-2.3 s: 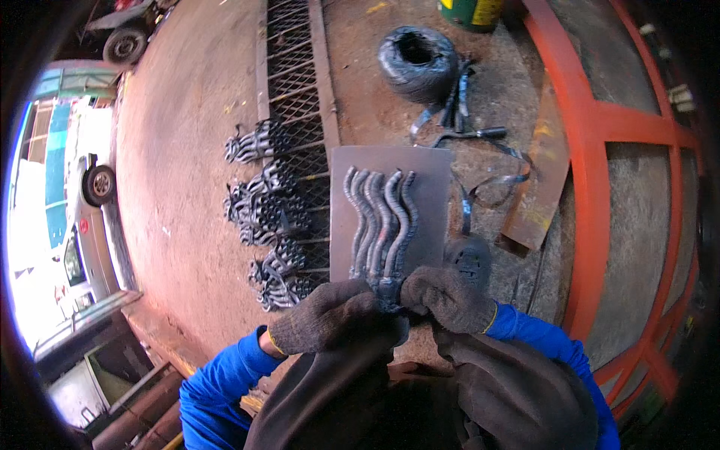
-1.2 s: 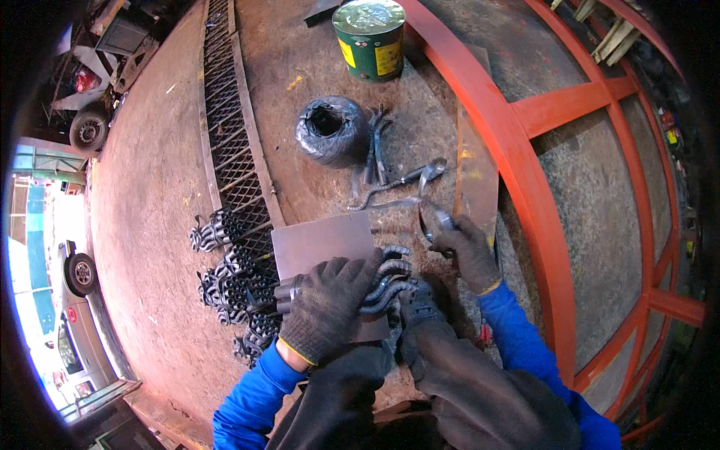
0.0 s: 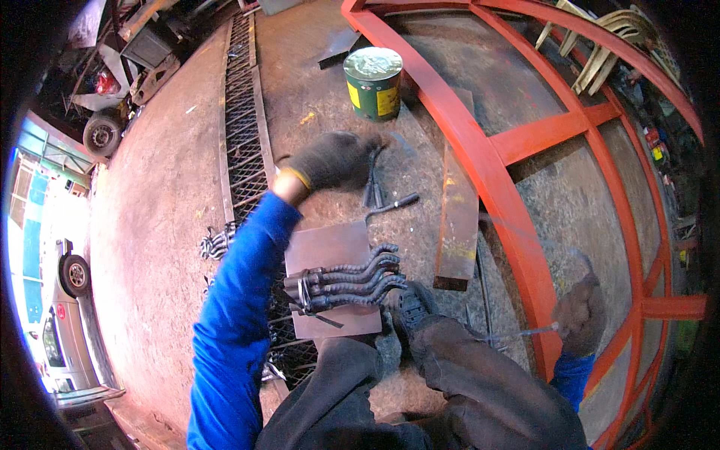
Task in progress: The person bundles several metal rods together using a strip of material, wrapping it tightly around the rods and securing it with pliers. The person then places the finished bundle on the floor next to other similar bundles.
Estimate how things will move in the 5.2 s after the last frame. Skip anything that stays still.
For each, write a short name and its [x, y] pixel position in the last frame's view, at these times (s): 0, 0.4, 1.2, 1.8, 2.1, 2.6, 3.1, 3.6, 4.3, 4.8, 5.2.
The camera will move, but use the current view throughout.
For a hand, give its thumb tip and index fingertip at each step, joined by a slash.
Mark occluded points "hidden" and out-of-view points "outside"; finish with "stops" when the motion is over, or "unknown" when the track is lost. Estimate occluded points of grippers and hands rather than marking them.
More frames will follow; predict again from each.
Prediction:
bundle of bent metal rods: [345, 282] [345, 282] [345, 282] [345, 282] [345, 282] [345, 282] [345, 282] [345, 282] [346, 279] [361, 267] [364, 265]
strip of black plastic twine: [562, 264] [484, 262] [383, 245] [385, 277] [410, 273] [402, 286] [418, 289] [412, 298] [388, 254] [415, 248] [418, 241]
left hand: [369, 151]/[367, 148] [464, 327]/[469, 279] [364, 284]/[381, 290] [382, 321]/[396, 306] [400, 320]/[411, 299] [398, 312]/[399, 291] [395, 305]/[399, 284] [386, 330]/[389, 310] [370, 335]/[367, 314] [389, 317]/[387, 299] [401, 302]/[403, 282]
right hand: [601, 291]/[585, 293] [471, 288]/[474, 278] [393, 251]/[381, 239] [411, 322]/[411, 312] [431, 308]/[426, 312] [421, 321]/[408, 331] [429, 312]/[419, 321] [427, 320]/[428, 316] [385, 231]/[388, 229] [422, 229]/[420, 232] [423, 218]/[419, 226]

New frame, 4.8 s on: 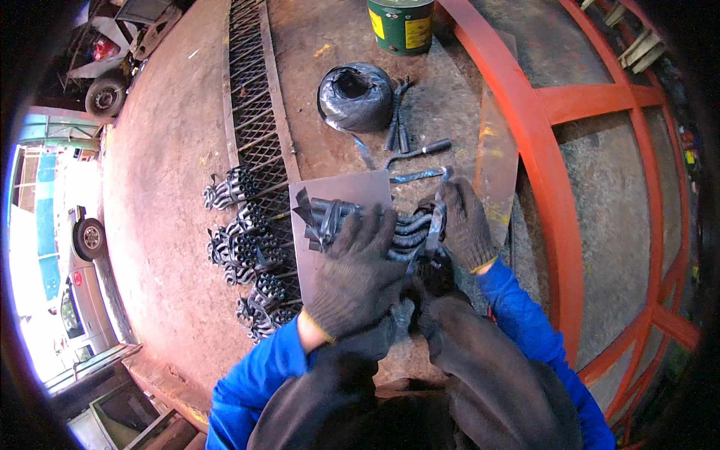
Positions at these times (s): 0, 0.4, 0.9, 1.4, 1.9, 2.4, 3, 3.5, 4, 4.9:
strip of black plastic twine: [438, 214] [444, 206] [438, 226] [447, 237] [415, 196] [414, 186] [426, 182] [443, 175] [489, 208] [427, 175]
left hand: [402, 292]/[400, 269] [416, 276]/[421, 252] [401, 315]/[410, 294] [411, 292]/[411, 276] [403, 340]/[426, 315] [415, 312]/[424, 295] [410, 287]/[402, 242] [411, 290]/[427, 265] [425, 269]/[431, 250] [429, 290]/[431, 268]
right hand: [446, 188]/[444, 189] [449, 175]/[443, 183] [455, 220]/[454, 219] [453, 219]/[462, 224] [397, 122]/[399, 140] [402, 132]/[401, 150] [430, 169]/[449, 178] [424, 198]/[420, 203] [464, 225]/[448, 238] [423, 227]/[440, 214]

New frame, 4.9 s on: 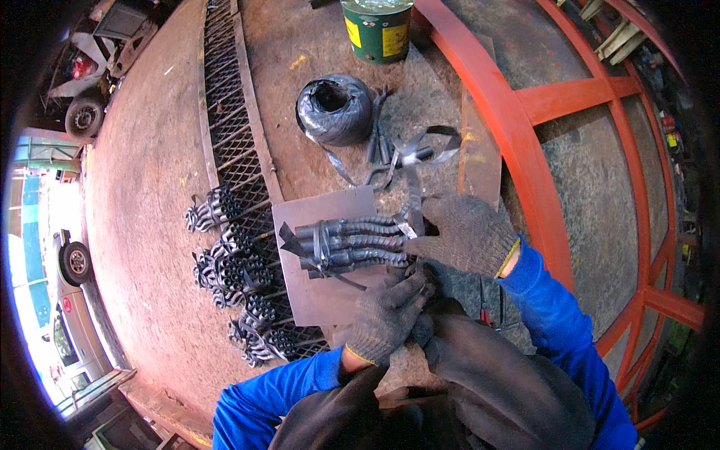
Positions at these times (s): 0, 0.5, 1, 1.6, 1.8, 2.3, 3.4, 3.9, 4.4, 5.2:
strip of black plastic twine: [413, 186] [437, 191] [439, 186] [429, 185] [420, 183] [432, 191] [396, 193] [409, 194] [408, 201] [450, 224]
left hand: [422, 300]/[422, 279] [422, 297]/[423, 272] [425, 291]/[428, 263] [424, 287]/[423, 268] [423, 284]/[425, 260] [425, 293]/[429, 263] [413, 295]/[417, 274] [409, 312]/[418, 289] [399, 320]/[406, 299] [395, 327]/[410, 299]
right hand: [413, 240]/[428, 224] [421, 226]/[431, 221] [421, 222]/[436, 217] [407, 218]/[425, 213] [402, 214]/[420, 210] [422, 232]/[429, 217] [381, 169]/[374, 178] [406, 190]/[394, 209] [404, 215]/[397, 233] [426, 250]/[419, 248]

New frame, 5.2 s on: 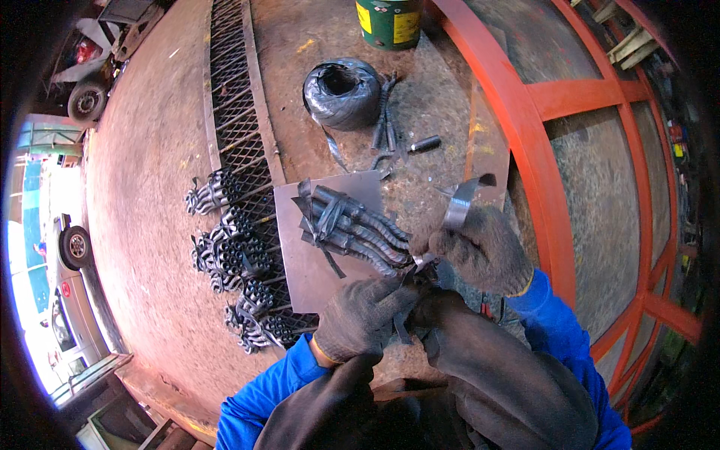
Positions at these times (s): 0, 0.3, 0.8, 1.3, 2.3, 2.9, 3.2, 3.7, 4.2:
bundle of bent metal rods: [364, 234] [365, 233] [369, 235] [370, 234] [370, 233] [363, 232] [371, 228] [381, 230] [371, 237]
strip of black plastic twine: [457, 214] [463, 198] [451, 202] [453, 199] [431, 193] [461, 198] [461, 170] [443, 189] [438, 197]
left hand: [396, 318]/[411, 290] [404, 317]/[420, 287] [400, 318]/[415, 288] [410, 308]/[427, 284] [401, 268]/[403, 258] [413, 278]/[414, 260] [415, 286]/[415, 258] [400, 303]/[408, 281] [398, 307]/[399, 290]
right hand: [431, 239]/[423, 237] [430, 244]/[441, 218] [425, 263]/[441, 247] [423, 250]/[436, 240] [412, 216]/[421, 212] [431, 230]/[440, 220] [451, 210]/[456, 202] [457, 205]/[439, 183] [422, 223]/[418, 206]

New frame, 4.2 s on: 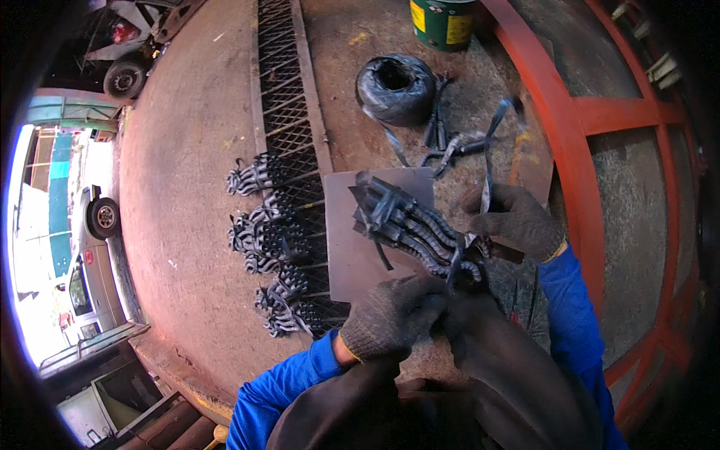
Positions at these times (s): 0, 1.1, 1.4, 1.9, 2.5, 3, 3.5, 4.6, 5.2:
strip of black plastic twine: [486, 200] [476, 153] [492, 131] [452, 216] [464, 197] [465, 220] [515, 239] [532, 215] [474, 222]
left hand: [436, 305]/[439, 288] [449, 310]/[454, 294] [467, 307]/[477, 290] [443, 290]/[439, 255] [446, 324]/[434, 272] [414, 316]/[451, 297] [442, 295]/[450, 272] [444, 258]/[445, 253] [438, 245]/[446, 254]
right hand: [470, 224]/[466, 207] [498, 151]/[476, 178] [507, 122]/[502, 164] [440, 150]/[446, 141] [448, 169]/[444, 190] [477, 213]/[465, 188] [538, 266]/[531, 256] [627, 234]/[628, 202] [514, 254]/[495, 230]

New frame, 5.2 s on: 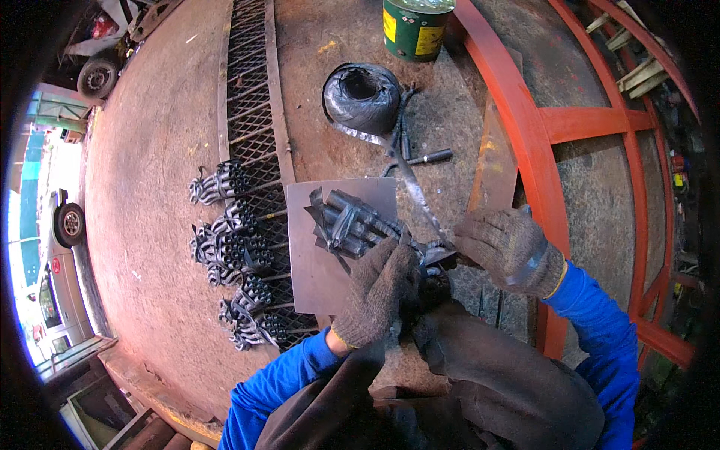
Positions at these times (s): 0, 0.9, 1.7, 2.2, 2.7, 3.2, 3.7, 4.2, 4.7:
bundle of bent metal rods: [377, 234] [381, 239] [376, 251] [400, 259] [388, 245] stops
strip of black plastic twine: [439, 231] [436, 231] [400, 224] [392, 224] [408, 203] [405, 207] [409, 194] [412, 191] [445, 237]
left hand: [403, 254]/[411, 262] [405, 257]/[413, 264] [403, 316]/[406, 294] [351, 288]/[406, 231] [403, 271]/[435, 229] [400, 280]/[425, 230] [409, 279]/[426, 236] [422, 298]/[436, 254] [380, 324]/[398, 297]
right hand: [480, 260]/[460, 238] [451, 214]/[440, 198] [391, 208]/[391, 205] [377, 216]/[377, 209] [412, 192]/[410, 186] [401, 214]/[400, 205] [421, 263]/[425, 254] [418, 241]/[415, 236] [460, 255]/[467, 250]

